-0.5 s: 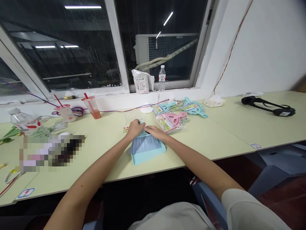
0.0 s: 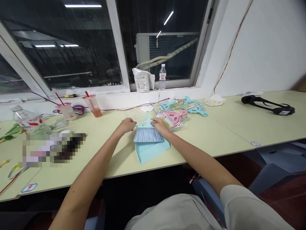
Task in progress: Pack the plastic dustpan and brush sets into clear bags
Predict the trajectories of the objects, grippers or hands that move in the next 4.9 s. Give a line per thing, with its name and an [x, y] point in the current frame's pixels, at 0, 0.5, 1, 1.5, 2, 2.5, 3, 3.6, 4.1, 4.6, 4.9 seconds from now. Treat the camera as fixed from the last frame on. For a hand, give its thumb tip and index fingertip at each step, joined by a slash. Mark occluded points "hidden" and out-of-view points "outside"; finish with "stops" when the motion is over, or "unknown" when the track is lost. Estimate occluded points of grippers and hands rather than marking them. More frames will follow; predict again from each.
light blue plastic dustpan: [152, 149] [149, 148] [148, 142] [147, 143] [146, 143] [146, 145] [146, 143] [146, 140] [144, 137] [143, 131] [142, 130]
light blue hand brush: [148, 131] [147, 134] [146, 137] [146, 139] [145, 140] [145, 141] [144, 139] [145, 137] [143, 135] [143, 127] [141, 127]
yellow printed label card: [128, 127] [128, 127] [128, 127] [128, 127] [128, 127] [128, 127] [128, 127] [131, 130] [128, 118] [143, 132] [144, 137]
left hand: [137, 124]/[135, 126] [141, 137]/[139, 137] [141, 130]/[138, 135] [143, 132]/[139, 136] [143, 131]/[140, 134] [144, 130]/[140, 134] [134, 123]/[132, 126] [125, 129]/[125, 126] [122, 119]/[120, 120] [135, 129]/[131, 132] [137, 133]/[134, 135]

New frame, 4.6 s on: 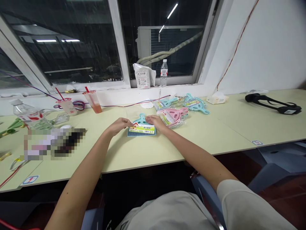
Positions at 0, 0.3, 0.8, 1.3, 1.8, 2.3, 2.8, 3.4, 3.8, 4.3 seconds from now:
light blue plastic dustpan: [142, 128] [141, 127] [141, 127] [140, 128] [135, 130] [130, 132] [132, 132] stops
light blue hand brush: [142, 124] [140, 123] [140, 123] [140, 125] [136, 127] [132, 131] [134, 131] [135, 130] stops
yellow printed label card: [142, 129] [143, 134] [140, 130] [140, 129] [132, 133] [124, 134] [126, 133] [126, 130] [129, 131] [130, 131]
left hand: [134, 125]/[130, 128] [136, 130]/[133, 131] [134, 129]/[130, 130] [128, 122]/[126, 124] [125, 122]/[124, 124] [122, 127]/[122, 125] [124, 137]/[127, 126] [126, 132]/[127, 122] [128, 134]/[131, 124] [123, 124]/[122, 122]
right hand: [148, 118]/[144, 118] [144, 127]/[142, 127] [147, 132]/[144, 130] [147, 125]/[145, 123] [141, 130]/[141, 132] [141, 126]/[136, 125] [149, 129]/[146, 128] [150, 129]/[147, 126] stops

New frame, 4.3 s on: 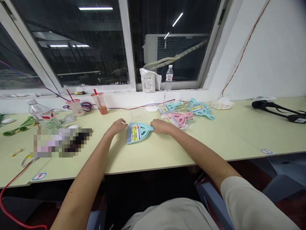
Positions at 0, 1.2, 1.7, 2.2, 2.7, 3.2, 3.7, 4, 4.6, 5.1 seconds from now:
light blue plastic dustpan: [139, 133] [123, 119] [124, 120] [126, 120] [127, 121] [128, 119] stops
light blue hand brush: [141, 132] [125, 117] [126, 119] [129, 120] [130, 120] [131, 119] stops
yellow printed label card: [135, 134] [119, 119] [121, 121] [123, 121] [124, 121] stops
clear plastic bag: [142, 116] hidden hidden [150, 116] [153, 114] [151, 115] [152, 114] [151, 116] [149, 115] [148, 115]
left hand: [129, 126]/[128, 124] [114, 120]/[113, 117] [116, 120]/[114, 118] [118, 120]/[117, 118] [120, 120]/[118, 118] [120, 120]/[119, 118] [120, 119]/[118, 118] [119, 119]/[118, 118] [121, 119]/[120, 117] [121, 118]/[122, 116]

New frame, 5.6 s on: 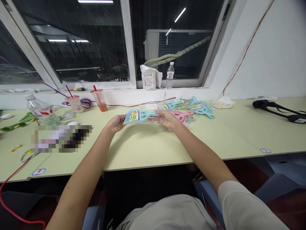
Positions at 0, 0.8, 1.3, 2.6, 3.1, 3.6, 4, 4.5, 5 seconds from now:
light blue plastic dustpan: [138, 116] [141, 115] [142, 115] [143, 136] [143, 134] [144, 134] [145, 136] stops
light blue hand brush: [141, 115] [143, 114] [145, 114] [144, 137] [144, 135] [145, 135] [146, 136] stops
yellow printed label card: [134, 116] [137, 115] [139, 115] [142, 130] [141, 128] [141, 129] [142, 131] stops
clear plastic bag: [145, 115] [145, 115] [145, 116] [143, 137] [143, 135] [143, 135] [144, 136] stops
left hand: [127, 116]/[131, 113] [129, 114]/[132, 113] [128, 114]/[126, 113] [133, 126]/[135, 126] [133, 122]/[135, 123] [131, 125]/[137, 126] [131, 130]/[135, 131] [136, 132]/[139, 131] [134, 132]/[136, 132]
right hand: [155, 112]/[155, 111] [156, 108]/[155, 111] [158, 110]/[161, 112] [152, 125]/[148, 115] [152, 124]/[149, 121] [153, 123]/[151, 123] [153, 124]/[152, 123] [146, 125]/[146, 124] [148, 125]/[150, 125]

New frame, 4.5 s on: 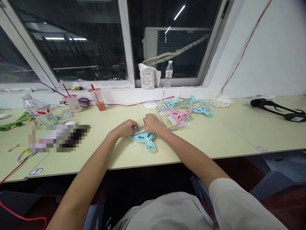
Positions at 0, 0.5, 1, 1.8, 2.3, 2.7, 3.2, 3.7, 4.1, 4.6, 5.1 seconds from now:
light blue plastic dustpan: [144, 136] [145, 135] [143, 134] [136, 125] [139, 129] [149, 111] [174, 111] [173, 113] stops
light blue hand brush: [145, 137] [146, 136] [144, 135] [138, 125] [141, 128] [152, 110] [177, 111] [176, 112] stops
yellow printed label card: [140, 132] [140, 131] [140, 130] [132, 124] [134, 129] [145, 111] [170, 112] [169, 114] stops
clear plastic bag: [143, 137] [144, 136] [143, 135] [136, 126] [138, 129] [149, 111] [174, 112] [173, 113] stops
left hand: [134, 131]/[138, 130] [133, 132]/[135, 131] [128, 132]/[131, 131] [123, 134]/[124, 133] [126, 118]/[125, 120] [124, 119]/[125, 121] [126, 121]/[126, 123] [126, 122]/[127, 124] [127, 122]/[127, 124] [135, 123]/[136, 121] [141, 118]/[141, 116]
right hand: [145, 124]/[144, 123] [147, 124]/[149, 124] [149, 123]/[151, 123] [148, 127]/[146, 123] [153, 126]/[149, 125] [164, 113]/[157, 108] [187, 111]/[182, 108] unknown

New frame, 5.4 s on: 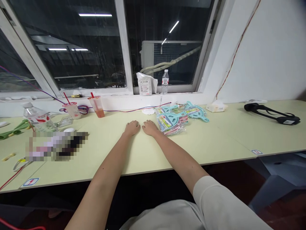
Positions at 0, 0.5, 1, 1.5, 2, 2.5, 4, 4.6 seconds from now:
light blue plastic dustpan: [170, 119] [170, 119] [170, 119] [170, 119] [170, 119] [169, 119] [140, 134] [141, 133]
light blue hand brush: [172, 119] [172, 119] [172, 119] [172, 119] [172, 119] [171, 118] [142, 133] [143, 133]
yellow printed label card: [165, 121] [165, 121] [165, 121] [165, 121] [165, 121] [165, 121] [136, 137] [137, 134]
clear plastic bag: [169, 120] [169, 120] [169, 120] [169, 120] [169, 120] [169, 119] [140, 135] [141, 134]
left hand: [139, 125]/[139, 124] [139, 125]/[139, 124] [139, 125]/[139, 124] [138, 125]/[139, 124] [139, 125]/[139, 124] [139, 125]/[139, 124] [133, 127]/[136, 124] [129, 127]/[131, 130]
right hand: [143, 126]/[144, 124] [144, 125]/[145, 124] [144, 126]/[144, 124] [144, 126]/[144, 124] [143, 126]/[143, 126] [174, 112]/[168, 109] [154, 130]/[148, 129] [156, 129]/[150, 128]

